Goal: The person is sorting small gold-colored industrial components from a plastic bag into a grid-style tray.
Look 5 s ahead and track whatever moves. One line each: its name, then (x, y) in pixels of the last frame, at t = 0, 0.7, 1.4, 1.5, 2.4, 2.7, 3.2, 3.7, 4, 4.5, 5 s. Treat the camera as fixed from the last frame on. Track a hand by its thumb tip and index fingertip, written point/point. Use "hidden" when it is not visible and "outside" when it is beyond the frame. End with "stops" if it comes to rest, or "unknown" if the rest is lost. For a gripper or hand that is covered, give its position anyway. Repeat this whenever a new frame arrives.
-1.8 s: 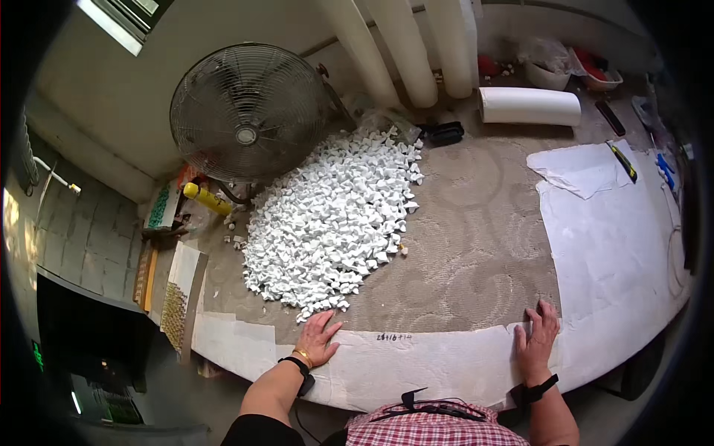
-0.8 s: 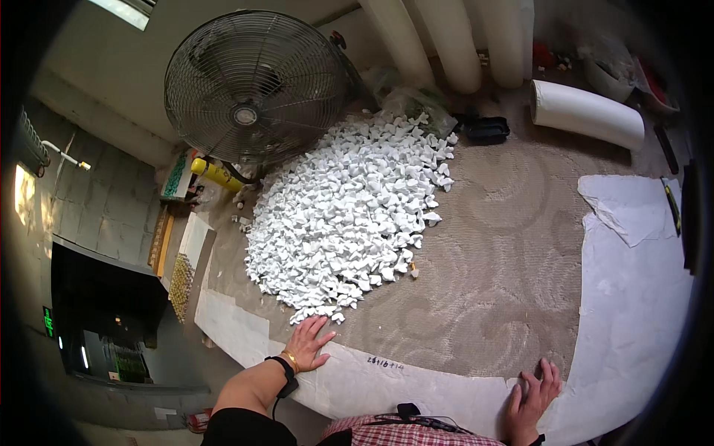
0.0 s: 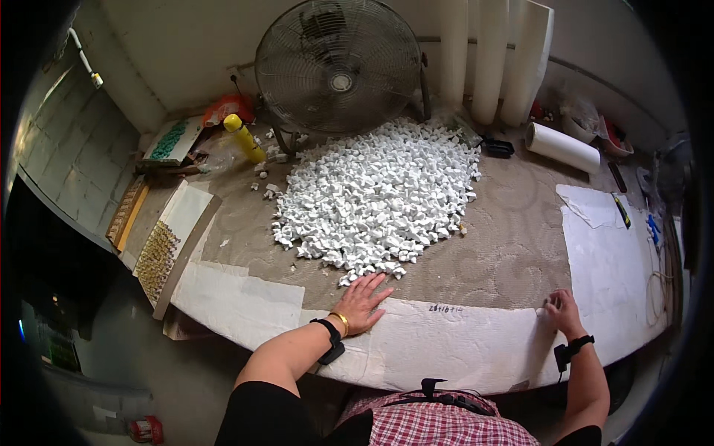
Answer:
large metal cage fan: (339, 74) (339, 74) (339, 74) (339, 74) (322, 103) (324, 107) (325, 114) (328, 120) (328, 104) (331, 108) (329, 111)
left hand: (383, 311)/(391, 289) (180, 217)/(178, 218) (268, 155)/(267, 150) (268, 147)/(269, 142) (259, 147)/(262, 149) (257, 149)/(262, 152) (260, 148)/(265, 151) (255, 148)/(262, 151) (258, 150)/(264, 154) (259, 150)/(264, 155) (264, 149)/(264, 154)
right hand: (549, 309)/(553, 297) (602, 217)/(605, 216) (441, 103)/(449, 103) (433, 104)/(439, 102) (422, 117)/(421, 115) (429, 94)/(428, 96) (433, 83)/(421, 88) (436, 82)/(429, 85) (450, 67)/(445, 68) (412, 82)/(416, 79) (411, 88)/(413, 86)

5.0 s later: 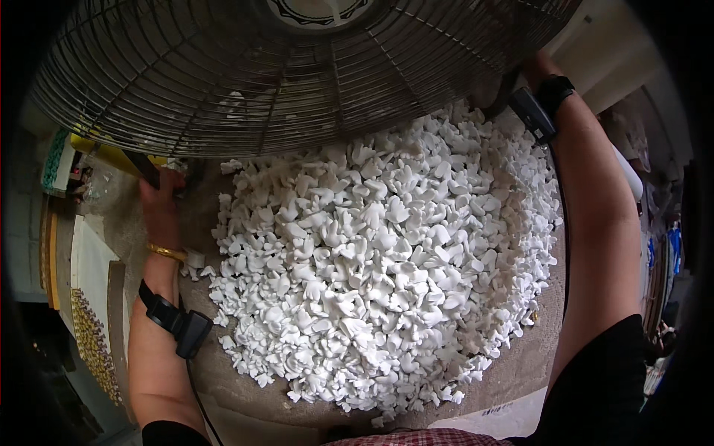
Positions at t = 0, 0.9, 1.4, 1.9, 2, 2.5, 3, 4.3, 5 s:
large metal cage fan: (301, 58) (304, 80) (305, 82) (306, 81) (303, 81) (304, 84) (305, 83) (264, 52) (269, 68)
left hand: (163, 165)/(166, 170) (162, 165)/(168, 171) (161, 164)/(167, 174) (159, 169)/(162, 168) (161, 167)/(163, 167) (159, 168)/(163, 172) (160, 165)/(164, 167) (166, 163)/(165, 168) (151, 152)/(156, 169)
right hand: (485, 38)/(481, 33) (459, 56)/(455, 54) (460, 59)/(455, 58) (458, 62)/(452, 63) (457, 61)/(450, 61) (457, 67)/(450, 69) (459, 67)/(451, 71) (478, 52)/(473, 56) (453, 77)/(451, 70)

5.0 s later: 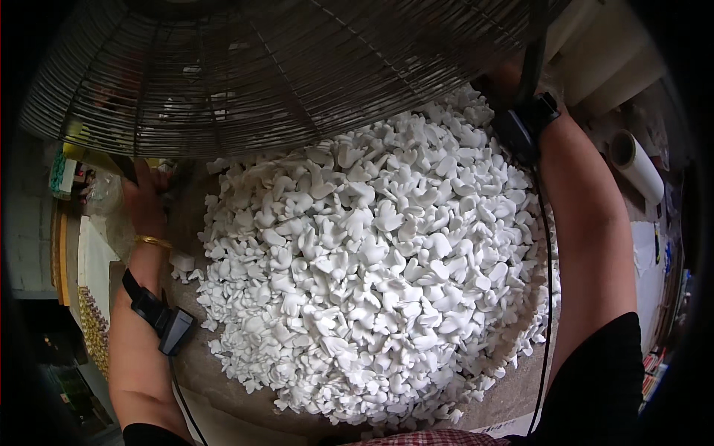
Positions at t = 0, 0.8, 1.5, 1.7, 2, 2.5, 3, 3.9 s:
large metal cage fan: (257, 61) (241, 45) (233, 61) (237, 67) (230, 66) (227, 64) (227, 73) (204, 21)
left hand: (139, 156)/(146, 171) (111, 117)/(120, 140) (116, 143)/(124, 154) (113, 144)/(122, 154) (115, 146)/(124, 155) (112, 150)/(121, 159) (111, 146)/(122, 156) (122, 145)/(132, 156)
right hand: (456, 59)/(453, 51) (457, 39)/(447, 37) (468, 63)/(465, 40) unknown

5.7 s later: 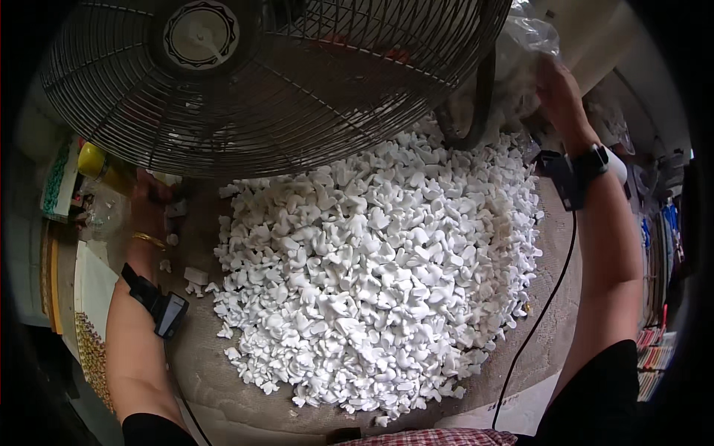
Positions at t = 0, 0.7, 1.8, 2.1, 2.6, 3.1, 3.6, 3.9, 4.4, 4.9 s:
large metal cage fan: (251, 65) (238, 77) outside stops
clear plastic bag of gold components: (515, 72) (464, 88) (629, 144) hidden outside outside outside outside outside outside
left hand: (138, 168)/(150, 185) (145, 167)/(154, 181) (152, 344)/(193, 309) unknown
right hand: (532, 72)/(529, 59) (442, 68)/(456, 71) unknown

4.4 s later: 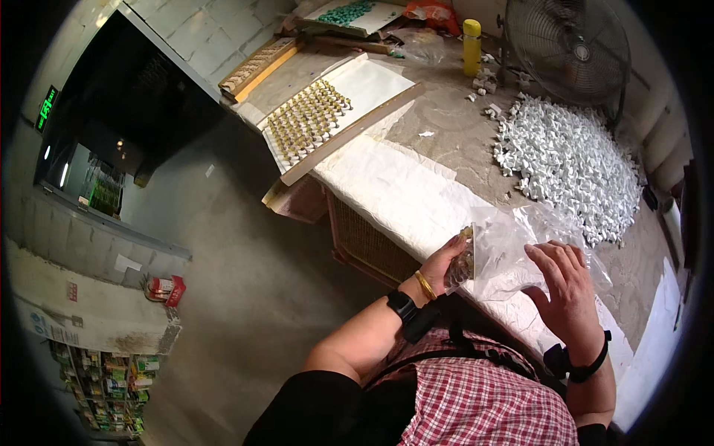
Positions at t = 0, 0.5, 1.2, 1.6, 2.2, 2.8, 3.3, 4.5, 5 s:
clear plastic bag of gold components: (508, 251) (504, 249) (483, 234) (498, 242) (503, 250) (506, 253) (512, 253) (502, 252) (498, 235)
left hand: (466, 241)/(479, 231) (468, 239)/(480, 235) (480, 243)/(481, 241) (451, 226)/(452, 228) (460, 249)/(442, 234) (458, 244)/(453, 239) (465, 249)/(463, 245) (461, 248)/(465, 245) (467, 234)/(475, 228)
right hand: (530, 293)/(531, 250) (561, 248)/(551, 241) (487, 260)/(490, 247) (548, 226)/(550, 212) (575, 242)/(579, 227) (589, 239)/(593, 225) (594, 240)/(598, 226) (532, 312)/(533, 298) (492, 260)/(492, 247)

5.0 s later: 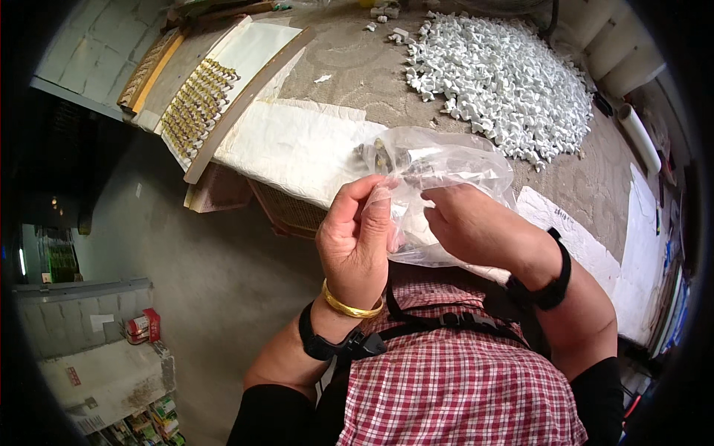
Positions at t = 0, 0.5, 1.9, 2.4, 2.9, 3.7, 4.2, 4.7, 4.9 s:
clear plastic bag of gold components: (430, 178) (432, 176) (458, 198) (453, 196) (454, 193) (447, 196) (446, 194) (449, 200) (450, 202)
left hand: (378, 195)/(389, 181) (528, 204)/(528, 192) (382, 152)/(368, 145) (408, 153)/(405, 154) (395, 150)/(396, 155) (401, 148)/(401, 155) (389, 141)/(394, 145) (389, 138)/(392, 142) (393, 136)/(396, 139)
right hand: (431, 209)/(428, 191) (403, 183)/(405, 143) (425, 165)/(424, 158) (413, 155)/(420, 147) (419, 175)/(416, 156) (413, 152)/(413, 143) (429, 165)/(422, 152) (410, 188)/(413, 166) (414, 192)/(411, 166)

